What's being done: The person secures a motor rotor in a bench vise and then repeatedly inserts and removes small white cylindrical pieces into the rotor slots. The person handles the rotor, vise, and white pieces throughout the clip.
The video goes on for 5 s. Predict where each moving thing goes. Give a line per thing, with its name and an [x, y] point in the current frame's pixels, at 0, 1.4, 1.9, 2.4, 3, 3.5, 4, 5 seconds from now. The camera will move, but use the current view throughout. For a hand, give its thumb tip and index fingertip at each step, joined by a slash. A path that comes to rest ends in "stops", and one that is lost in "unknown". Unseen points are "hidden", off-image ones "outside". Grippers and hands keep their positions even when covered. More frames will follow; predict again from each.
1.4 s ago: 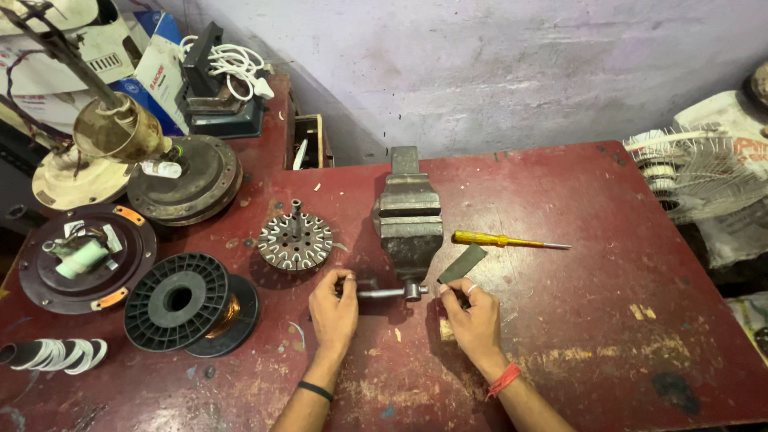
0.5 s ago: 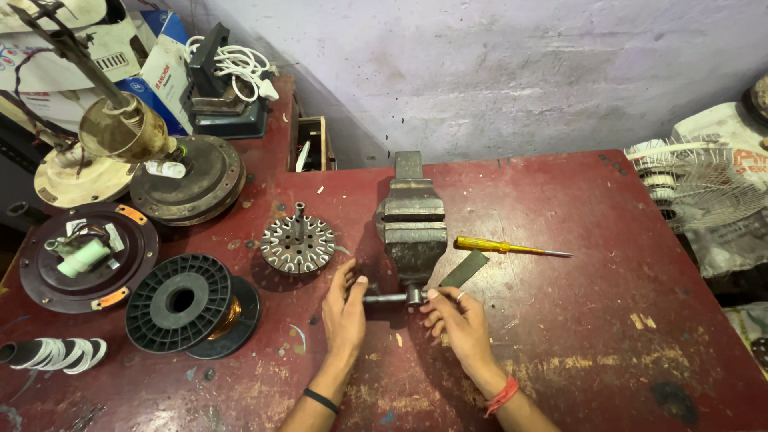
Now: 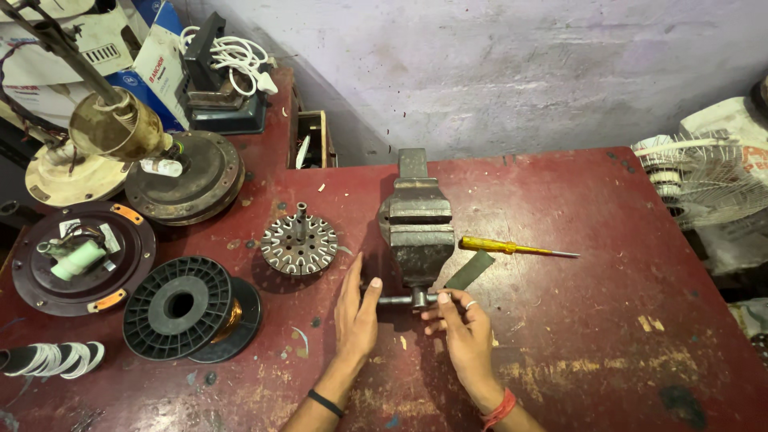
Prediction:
left hand: [374, 279]/[358, 255] [326, 296]/[326, 282] [368, 297]/[368, 286] [314, 298]/[320, 288] [377, 294]/[384, 288] [307, 287]/[315, 276] [365, 294]/[370, 284] [368, 297]/[372, 291]
right hand: [445, 296]/[434, 294] [450, 308]/[444, 300] [491, 297]/[489, 276] [371, 337]/[365, 321] [487, 297]/[477, 285] [362, 335]/[353, 293] [475, 308]/[471, 291] [439, 292]/[457, 277]

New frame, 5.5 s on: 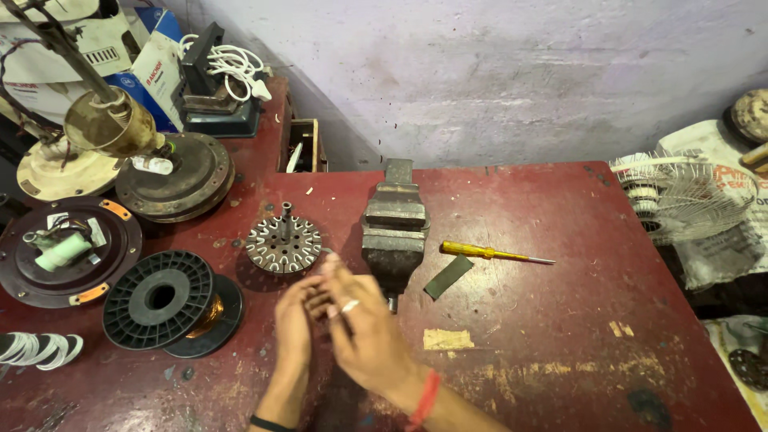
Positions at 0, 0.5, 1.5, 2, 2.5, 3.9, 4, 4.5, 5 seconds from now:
left hand: [304, 291]/[323, 282] [303, 284]/[308, 276] [385, 308]/[386, 305] [299, 312]/[301, 301] [338, 223]/[335, 209] [348, 234]/[344, 215] [313, 255]/[302, 239] [295, 255]/[250, 220] [304, 248]/[266, 218]
right hand: [335, 312]/[327, 266] [325, 353]/[318, 335] [454, 306]/[455, 276] [341, 337]/[323, 303] [442, 289]/[461, 277] [436, 248]/[442, 187] [435, 249]/[448, 200] [442, 250]/[461, 209] [397, 308]/[392, 299]

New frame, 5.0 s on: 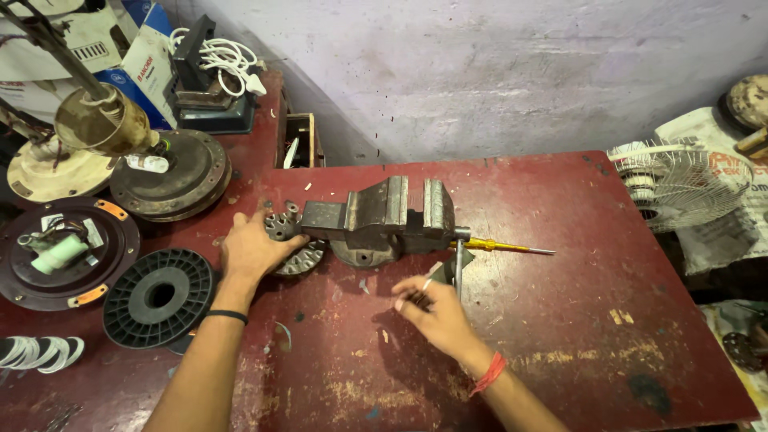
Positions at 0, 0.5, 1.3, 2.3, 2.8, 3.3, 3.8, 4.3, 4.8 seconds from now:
slotted motor rotor with shaft: [292, 242] [288, 266] [359, 333] [413, 289] [411, 240] [407, 231] stops
left hand: [303, 243]/[264, 213] [300, 262]/[252, 247] [373, 304]/[382, 313] [409, 325]/[406, 273] [413, 263]/[408, 243] [411, 254]/[408, 238] stops
right hand: [399, 302]/[394, 292] [375, 334]/[378, 289] [384, 349]/[387, 310] [430, 293]/[434, 274] [425, 243]/[431, 225] [473, 276]/[479, 267] [450, 302]/[463, 273] [474, 200]/[479, 188] [447, 187]/[454, 195]

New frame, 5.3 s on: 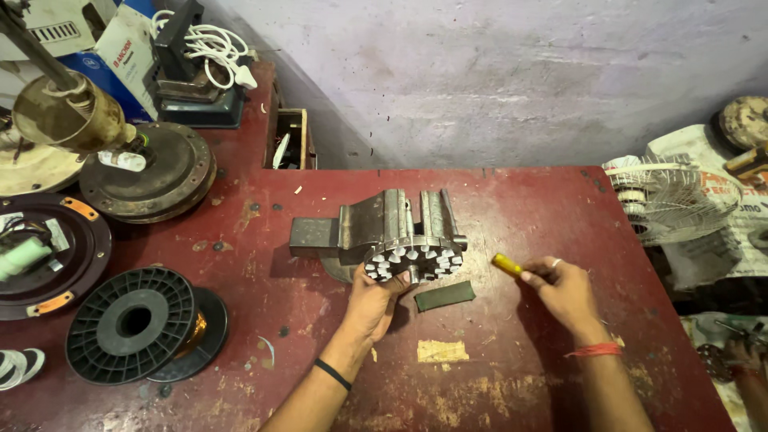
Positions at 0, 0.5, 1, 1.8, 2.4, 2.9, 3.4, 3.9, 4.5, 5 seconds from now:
yellow screwdriver: [528, 277] [563, 301] stops
right hand: [525, 274]/[524, 266] [453, 203]/[453, 189] [456, 210]/[451, 203] [464, 307]/[460, 280] [452, 186]/[473, 158] [440, 196]/[441, 167] [462, 221]/[463, 208] [468, 277]/[474, 241] [469, 249]/[480, 229] [440, 195]/[450, 170]

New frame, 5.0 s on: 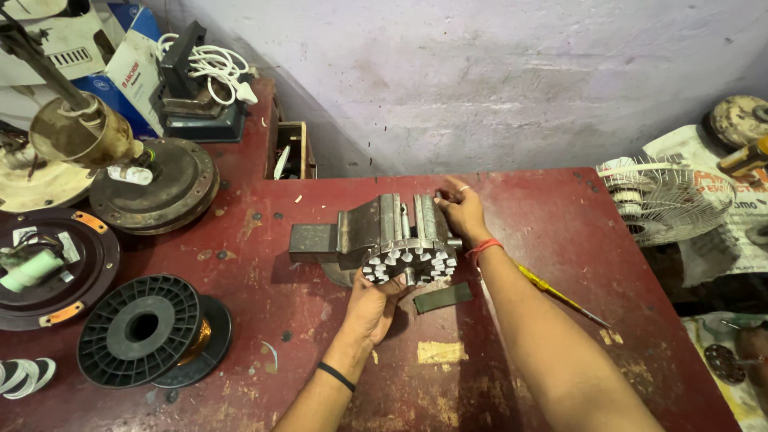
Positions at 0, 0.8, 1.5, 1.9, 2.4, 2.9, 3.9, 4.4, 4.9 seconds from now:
right hand: [435, 198]/[444, 173] [471, 263]/[470, 226] [454, 189]/[474, 163] [441, 200]/[442, 178] [458, 241]/[456, 225] [452, 325]/[450, 299] [442, 203]/[441, 189] [470, 282]/[465, 241] [467, 248]/[472, 231]

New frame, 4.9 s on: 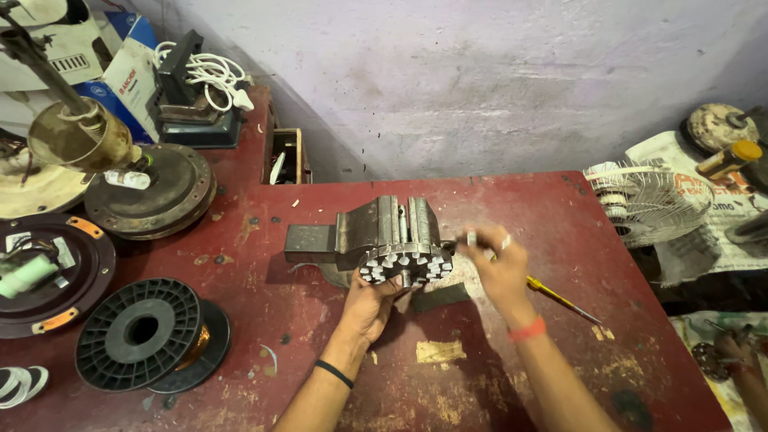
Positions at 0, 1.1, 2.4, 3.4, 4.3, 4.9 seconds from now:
slotted motor rotor with shaft: [406, 266] [404, 264] [406, 266] [411, 291] [406, 294] [400, 276]
left hand: [404, 278]/[397, 259] [401, 278]/[392, 257] [403, 277]/[397, 258] [403, 308]/[395, 282] [396, 305]/[398, 286] [385, 278]/[385, 266]
right hand: [461, 247]/[466, 231] [463, 291]/[465, 262] [441, 180]/[438, 172] [431, 197]/[428, 189] [451, 256]/[455, 245] [455, 256]/[455, 245]

